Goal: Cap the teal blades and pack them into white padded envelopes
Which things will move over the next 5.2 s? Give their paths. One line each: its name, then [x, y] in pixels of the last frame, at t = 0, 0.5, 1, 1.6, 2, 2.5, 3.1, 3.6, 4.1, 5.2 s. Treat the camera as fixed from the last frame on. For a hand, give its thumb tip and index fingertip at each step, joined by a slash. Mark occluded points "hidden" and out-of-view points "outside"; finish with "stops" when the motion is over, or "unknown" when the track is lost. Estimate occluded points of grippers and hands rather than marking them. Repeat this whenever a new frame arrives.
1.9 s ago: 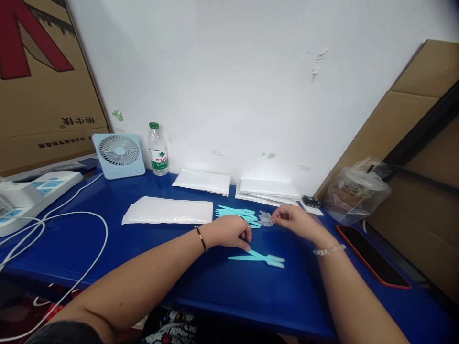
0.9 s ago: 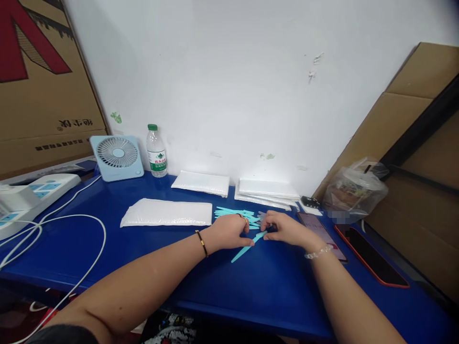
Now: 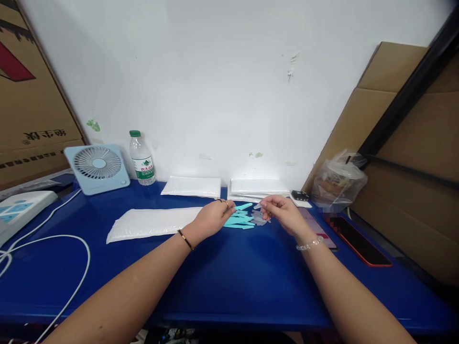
teal blade: [238, 207] [243, 220] [241, 241] stops
teal blade: hidden hidden hidden [239, 216] [242, 219] [241, 236] stops
left hand: [235, 208]/[233, 214] [242, 221]/[239, 226] [236, 229]/[237, 226] [236, 220]/[234, 222] [238, 219]/[235, 220] [234, 222]/[234, 217] [232, 218]/[231, 214] [233, 215]/[231, 212] [237, 232]/[235, 229] [230, 219]/[229, 221]
right hand: [263, 203]/[262, 205] [257, 209]/[255, 214] [270, 220]/[268, 221] [266, 204]/[268, 208] [256, 213]/[258, 216] [264, 227]/[264, 227] [260, 215]/[257, 216] [262, 212]/[260, 213] [264, 221]/[261, 219] [258, 222]/[256, 221]

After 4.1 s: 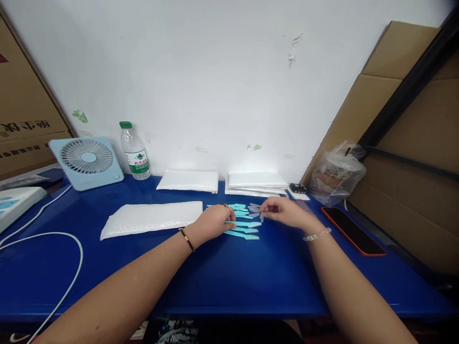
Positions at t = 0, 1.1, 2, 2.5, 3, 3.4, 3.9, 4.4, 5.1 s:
left hand: [235, 226]/[233, 224] [228, 213]/[227, 215] [228, 215]/[228, 214] [227, 216]/[223, 217] [228, 217]/[225, 219] [230, 218]/[226, 220] [230, 219]/[225, 220] [226, 213]/[225, 211] [224, 214]/[222, 215]
right hand: [262, 215]/[259, 213] [255, 215]/[254, 215] [258, 216]/[256, 215] [260, 221]/[261, 220] [255, 222]/[258, 220] [257, 223]/[260, 221] [253, 223]/[255, 222] [257, 210]/[258, 210] [256, 215]/[257, 216]

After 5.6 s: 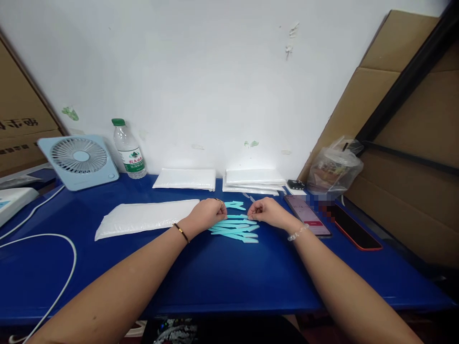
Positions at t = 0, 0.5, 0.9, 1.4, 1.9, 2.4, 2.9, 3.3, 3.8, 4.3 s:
left hand: [225, 216]/[223, 218] [220, 206]/[218, 206] [220, 209]/[218, 210] [223, 211]/[220, 213] [221, 206]/[220, 206] [222, 206]/[220, 210] stops
right hand: [250, 216]/[249, 218] [252, 200]/[255, 203] [249, 209]/[250, 211] [244, 212]/[246, 213] [265, 203]/[261, 203] [262, 207]/[255, 205] [253, 206]/[250, 208] [256, 212]/[253, 212] [251, 211]/[250, 209] [248, 205]/[250, 207]

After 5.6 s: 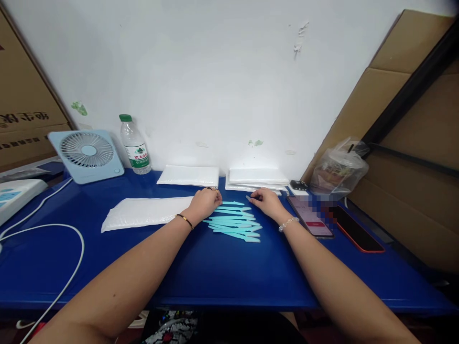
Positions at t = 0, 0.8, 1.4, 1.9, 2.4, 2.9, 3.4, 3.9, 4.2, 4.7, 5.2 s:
white padded envelope: [152, 212] [152, 212] [152, 212] [152, 212] [152, 212] [152, 212] [152, 212] [152, 212] [152, 212] [152, 212] [186, 162]
bunch of teal blades: [235, 223] [235, 223] [237, 220] [238, 223] [243, 210] [216, 190] [225, 198] [225, 199] [231, 191] [247, 188] [249, 192]
left hand: [220, 202]/[220, 204] [220, 202]/[219, 203] [235, 230]/[234, 200] [233, 228]/[233, 223] [242, 216]/[239, 214] [228, 185]/[222, 194] [238, 195]/[237, 198] [240, 203]/[231, 213] [242, 200]/[242, 198] [184, 220]/[199, 193] [166, 147]/[155, 126]
right hand: [251, 199]/[251, 199] [248, 203]/[248, 203] [244, 228]/[239, 203] [248, 230]/[241, 224] [250, 219]/[242, 204] [264, 252]/[253, 226] [242, 192]/[237, 178] [214, 183]/[217, 170] [215, 200]/[218, 182] [238, 185]/[239, 188] [240, 183]/[240, 192]

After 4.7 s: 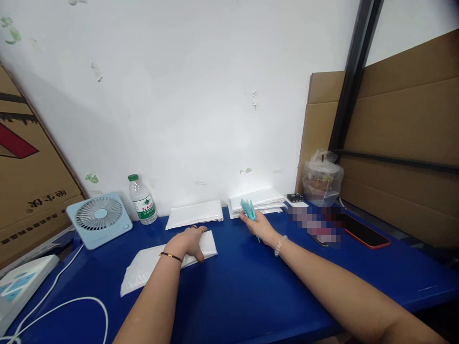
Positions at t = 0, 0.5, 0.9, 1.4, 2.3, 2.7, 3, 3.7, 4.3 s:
white padded envelope: [169, 260] [195, 205] [219, 223] [222, 221] [220, 213] [222, 215] [224, 218] [236, 215] [248, 182]
bunch of teal blades: [250, 214] [253, 218] [262, 205] [275, 196] [219, 179] hidden hidden hidden hidden
left hand: [201, 260]/[209, 229] [179, 199]/[168, 184] [151, 201]/[143, 193] [227, 231]/[227, 208] [230, 216]/[219, 201] [225, 218]/[227, 203] [228, 221]/[229, 206] [235, 218]/[237, 214] [189, 210]/[185, 211]
right hand: [242, 213]/[244, 216] [243, 211]/[245, 219] [250, 209]/[258, 212] [257, 198]/[260, 201] [220, 168]/[218, 164] [232, 185]/[227, 166] [228, 188]/[224, 185] [232, 179]/[229, 173] [271, 172]/[270, 182]

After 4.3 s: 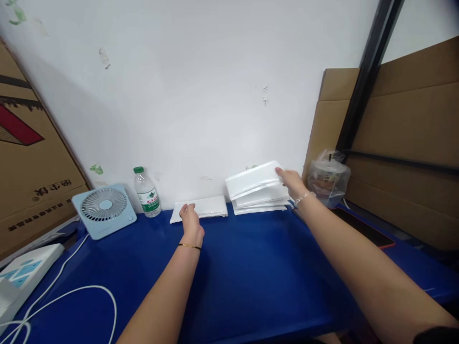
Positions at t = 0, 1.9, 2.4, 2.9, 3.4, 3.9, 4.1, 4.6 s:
white padded envelope: [254, 179] [261, 190] stops
white padded envelope: [201, 207] [220, 218] [208, 204] [184, 191] [173, 253] stops
bunch of teal blades: hidden hidden [248, 232] [238, 237] [250, 244] stops
left hand: [195, 204]/[190, 205] [207, 203]/[207, 203] [205, 190]/[199, 184] [202, 195]/[186, 176] [220, 231]/[218, 221] [235, 231]/[234, 232] [236, 228]/[234, 226] [245, 239]/[240, 239]
right hand: [277, 169]/[276, 179] [251, 240]/[244, 219] [246, 247]/[241, 218] [248, 243]/[241, 224] [257, 227]/[250, 223] [258, 224]/[258, 226] [261, 222]/[261, 221] [260, 233]/[261, 230]

